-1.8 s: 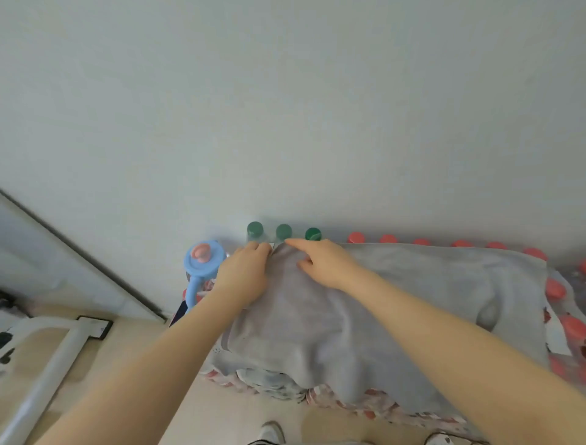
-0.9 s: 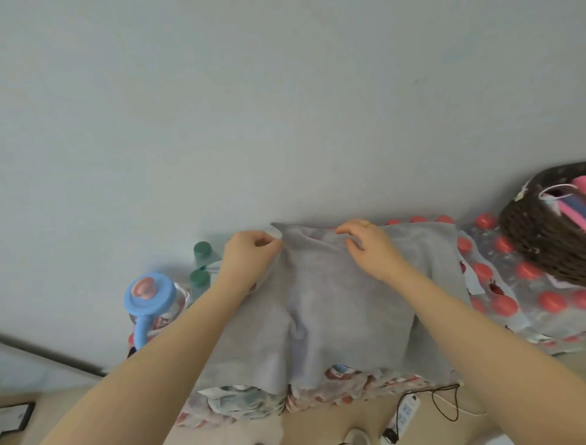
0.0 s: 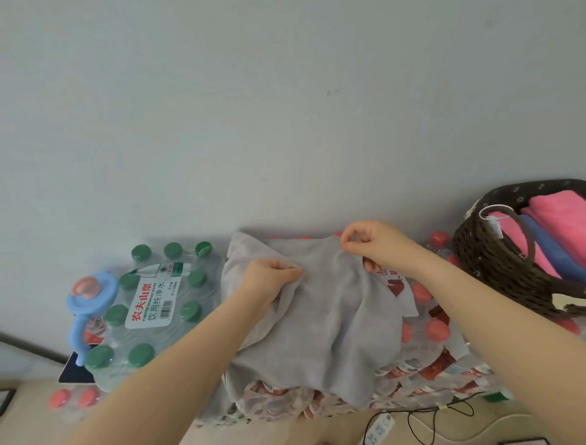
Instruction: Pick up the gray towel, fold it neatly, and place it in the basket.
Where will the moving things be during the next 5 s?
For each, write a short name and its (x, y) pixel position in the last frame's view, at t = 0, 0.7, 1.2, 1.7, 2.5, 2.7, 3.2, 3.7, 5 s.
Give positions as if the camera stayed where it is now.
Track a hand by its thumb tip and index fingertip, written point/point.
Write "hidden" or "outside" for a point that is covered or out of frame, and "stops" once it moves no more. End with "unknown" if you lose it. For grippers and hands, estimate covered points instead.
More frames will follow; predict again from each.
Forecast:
gray towel: (316, 321) (276, 336) (277, 333) (287, 335) (270, 338) (253, 329) (235, 322) (221, 290) (297, 303)
left hand: (302, 270)/(298, 272) (256, 251)/(267, 248) (248, 251)/(275, 251) (261, 265)/(262, 259) (242, 250)/(239, 250) (216, 241)/(215, 252) (76, 218)/(46, 222) outside (220, 249)/(220, 237)
right hand: (343, 245)/(342, 245) (254, 257)/(250, 258) (246, 252)/(265, 248) (266, 267)/(272, 270) (290, 290)/(310, 297) (336, 282)/(332, 292) (402, 238)/(407, 240) (570, 141)/(530, 145) (317, 242)/(306, 237)

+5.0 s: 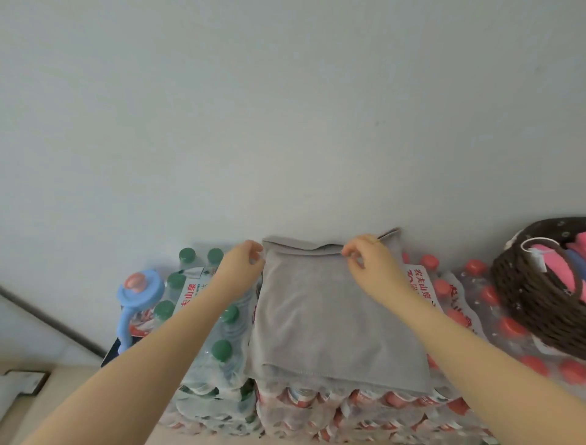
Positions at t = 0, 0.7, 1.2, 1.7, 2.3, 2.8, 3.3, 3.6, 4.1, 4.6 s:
gray towel: (330, 317) (332, 317) (328, 323) (326, 320) (327, 317) (321, 314) (299, 314) (312, 213) (309, 335) (312, 343)
left hand: (261, 258)/(261, 247) (257, 348)/(259, 353) (246, 317)/(263, 339) (257, 336)/(260, 345) (254, 359)/(248, 357) (218, 317)/(214, 317) (196, 192)/(191, 190) (174, 176)/(155, 178) (199, 382)/(229, 358) (213, 365)/(225, 345)
right hand: (353, 260)/(343, 254) (272, 342)/(270, 336) (259, 352)/(266, 347) (247, 357)/(259, 360) (422, 375)/(424, 363) (453, 341)/(454, 326) (456, 231)/(468, 210) (493, 191)/(493, 170) (431, 394)/(408, 379) (413, 407)/(408, 401)

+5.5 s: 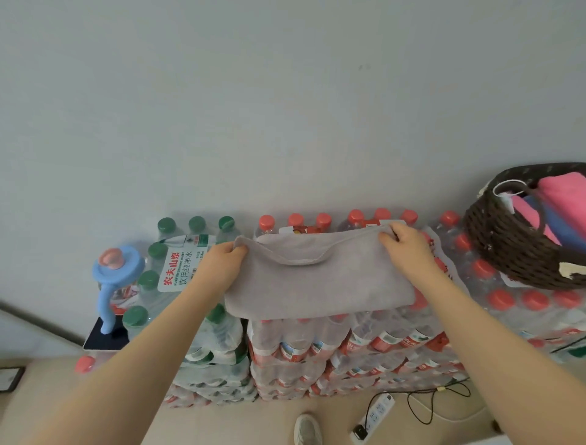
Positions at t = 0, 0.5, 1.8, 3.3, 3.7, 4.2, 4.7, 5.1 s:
gray towel: (319, 278) (317, 265) (328, 265) (308, 262) (306, 261) (305, 256) (272, 249) (271, 258)
left hand: (242, 241)/(248, 257) (233, 228)/(238, 244) (336, 266)/(304, 226) (282, 236)/(283, 241) (300, 257)/(301, 236) (310, 286)/(310, 228) (276, 222)/(277, 211) (271, 241)/(273, 224)
right hand: (383, 234)/(388, 247) (382, 224)/(384, 237) (368, 243)/(376, 250) (329, 245)/(329, 231) (305, 273)/(334, 227) (317, 263)/(323, 246) (232, 278)/(261, 273) (261, 270)/(293, 266)

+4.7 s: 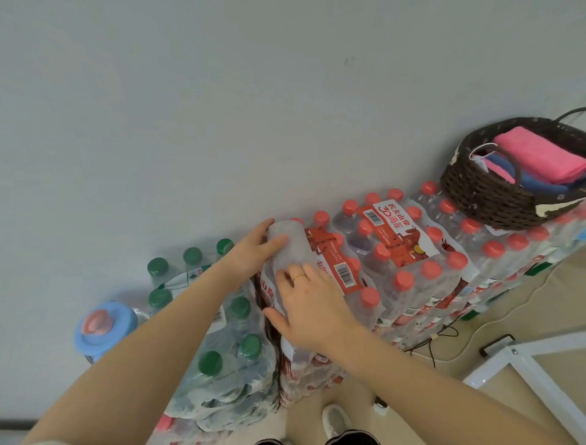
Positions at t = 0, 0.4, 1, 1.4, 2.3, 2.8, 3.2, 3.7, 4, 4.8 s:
gray towel: (291, 261) (289, 271) (440, 209) (578, 121) (520, 115) (516, 119) (532, 158) (526, 183) (521, 185) (580, 155)
pink towel: (498, 171) (498, 171) (498, 171) (498, 171) (502, 192) (518, 180) (583, 131) (567, 135) (562, 137) (571, 124)
left hand: (287, 234)/(279, 221) (284, 253)/(278, 236) (404, 218)/(409, 193) (515, 105)/(502, 104) (481, 90)/(492, 96) (471, 97)/(483, 102) (503, 138)/(501, 136) (521, 169)/(488, 170) (510, 167)/(496, 172) (563, 114)/(579, 114)
right hand: (266, 305)/(287, 290) (288, 287)/(314, 272) (446, 227)/(451, 196) (565, 142)/(566, 133) (507, 180)/(501, 189) (497, 170)/(492, 176) (575, 140)/(562, 140) (563, 144)/(552, 143) (558, 145)/(545, 135) (581, 109)/(552, 114)

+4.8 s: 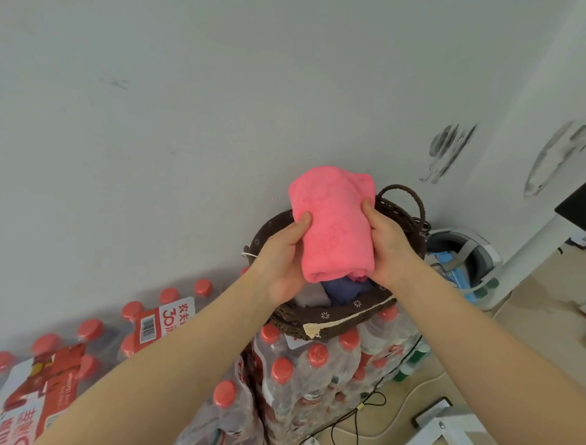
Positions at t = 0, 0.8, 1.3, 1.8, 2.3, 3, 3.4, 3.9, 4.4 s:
pink towel: (333, 223) (317, 225) (324, 248) (320, 232) (321, 237) (309, 247) (311, 257) (318, 256) (310, 264)
left hand: (315, 215)/(334, 214) (316, 227)/(300, 205) (298, 250)/(324, 206) (285, 232)/(297, 207) (290, 237)/(299, 211) (298, 216)/(300, 198) (308, 223)/(310, 212) (304, 225)/(311, 211) (283, 245)/(297, 231)
right hand: (354, 200)/(334, 203) (317, 255)/(330, 205) (343, 266)/(320, 224) (343, 242)/(353, 245) (349, 253)/(364, 256) (323, 272)/(333, 236) (310, 274)/(333, 239) (332, 260)/(352, 243) (339, 273)/(317, 269)

